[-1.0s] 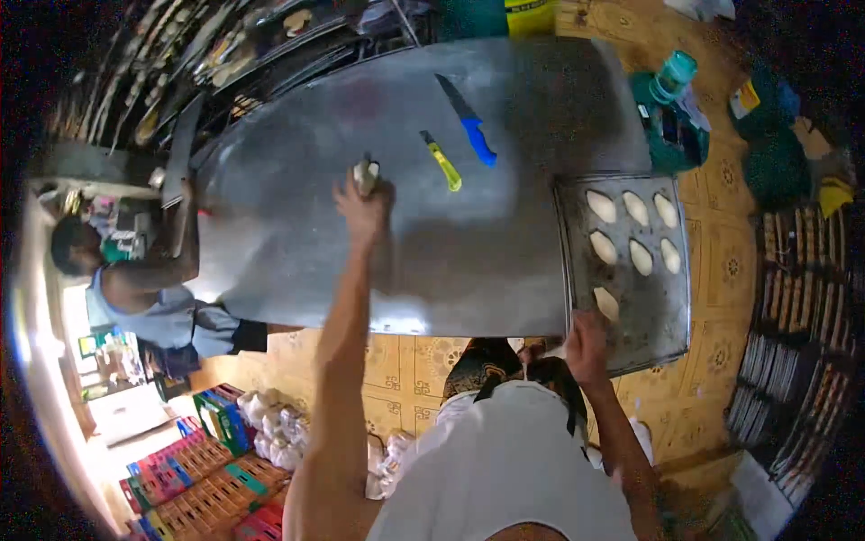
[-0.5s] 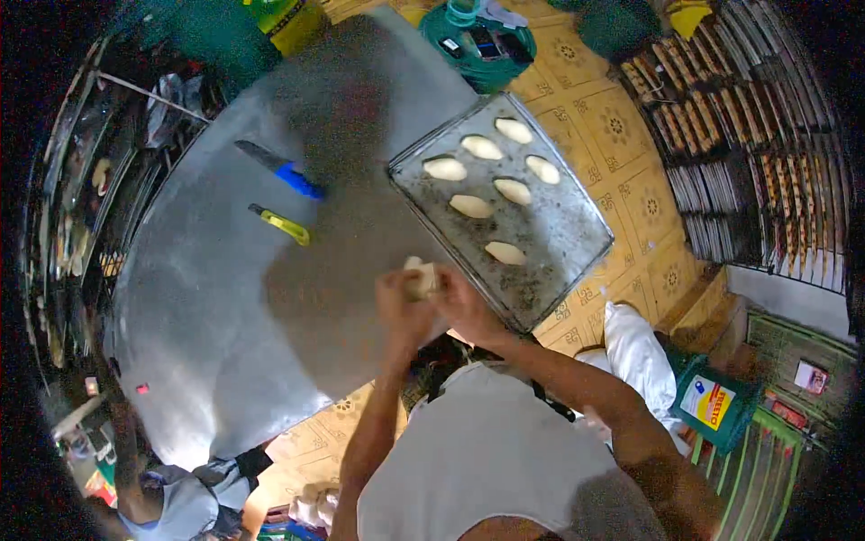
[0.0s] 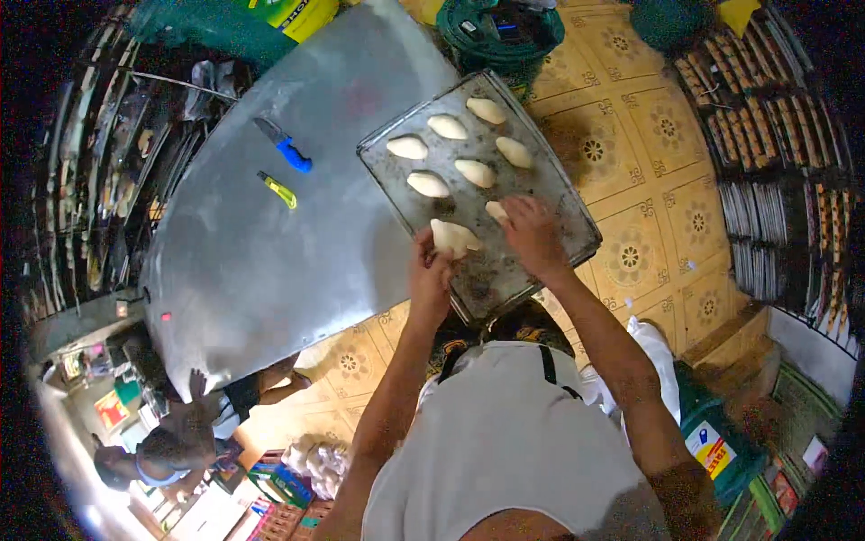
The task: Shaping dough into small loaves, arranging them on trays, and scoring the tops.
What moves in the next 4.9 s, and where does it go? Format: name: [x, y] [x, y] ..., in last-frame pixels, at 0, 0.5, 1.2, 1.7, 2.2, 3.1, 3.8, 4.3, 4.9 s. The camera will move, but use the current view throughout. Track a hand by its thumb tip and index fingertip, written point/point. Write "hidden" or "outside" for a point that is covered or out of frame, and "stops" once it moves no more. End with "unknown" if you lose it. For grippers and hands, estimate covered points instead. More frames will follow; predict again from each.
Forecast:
yellow utility knife: [278, 189] [278, 189] [266, 196] [370, 191] [388, 150] hidden hidden [476, 114] [447, 152]
small oval dough loaf: [441, 235] [506, 218] stops
small oval dough loaf: [497, 212] [550, 189] [540, 201] stops
left hand: [449, 251]/[436, 231] [496, 228]/[500, 205] [328, 284]/[327, 273] [359, 222]/[357, 206] [405, 165]/[395, 141] [426, 155]/[416, 138] [451, 147]/[441, 129] [476, 125]/[469, 110] [498, 124]/[489, 104]
right hand: [506, 219]/[510, 197] [547, 204]/[553, 182] [287, 204]/[286, 189] [391, 207]/[396, 192] [417, 163]/[405, 139] [459, 167]/[446, 146] [474, 149]/[461, 127] [504, 133]/[494, 115] [515, 127]/[505, 104]

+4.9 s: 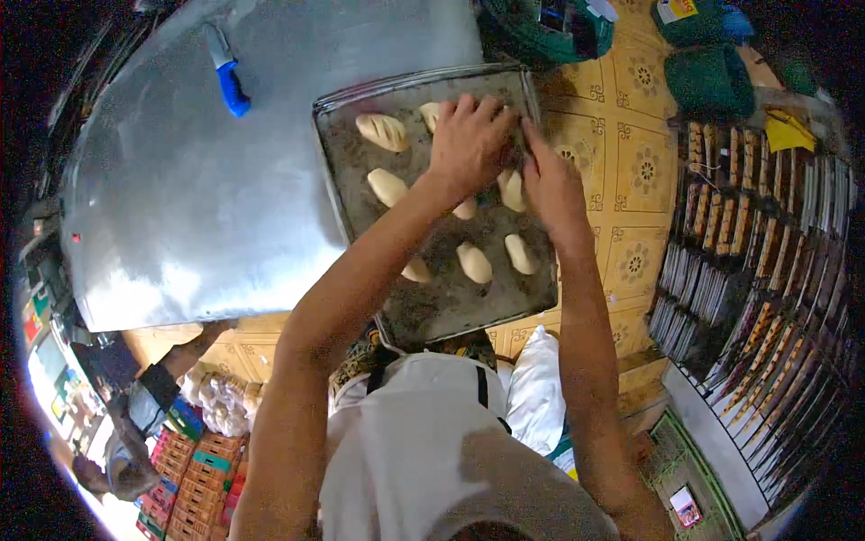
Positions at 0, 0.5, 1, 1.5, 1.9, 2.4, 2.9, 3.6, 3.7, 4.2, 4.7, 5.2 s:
yellow utility knife: [446, 168] [399, 205] hidden hidden hidden hidden [530, 215] hidden hidden hidden hidden hidden
left hand: [510, 141]/[511, 113] [378, 207]/[375, 174] [390, 207]/[389, 180] [412, 207]/[409, 182] [447, 220]/[447, 191] [455, 224]/[456, 192] [496, 207]/[503, 182] [479, 212]/[496, 182] [437, 230]/[449, 202] [397, 266]/[398, 243] [413, 284]/[413, 260] [454, 264]/[461, 238]
right hand: [528, 155]/[530, 121] [408, 239]/[403, 200] [408, 224]/[405, 187] [458, 260]/[458, 223] [476, 246]/[477, 208] [481, 257]/[479, 222] [521, 247]/[523, 208] [523, 294]/[530, 261] [497, 309]/[504, 276] [426, 316]/[424, 282] [438, 301]/[435, 267] [479, 307]/[482, 276]

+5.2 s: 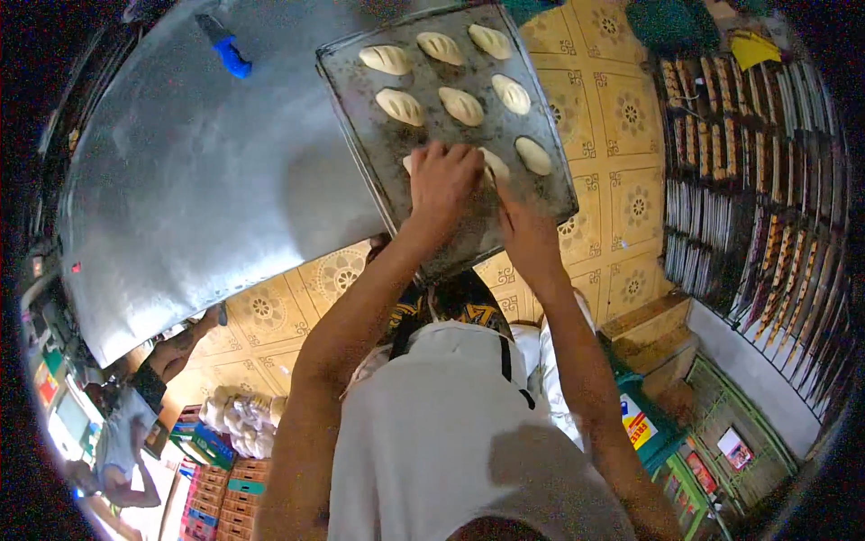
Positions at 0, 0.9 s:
left hand: [475, 182]/[478, 154] [511, 188]/[516, 157]
right hand: [508, 219]/[505, 185] [545, 207]/[544, 175]

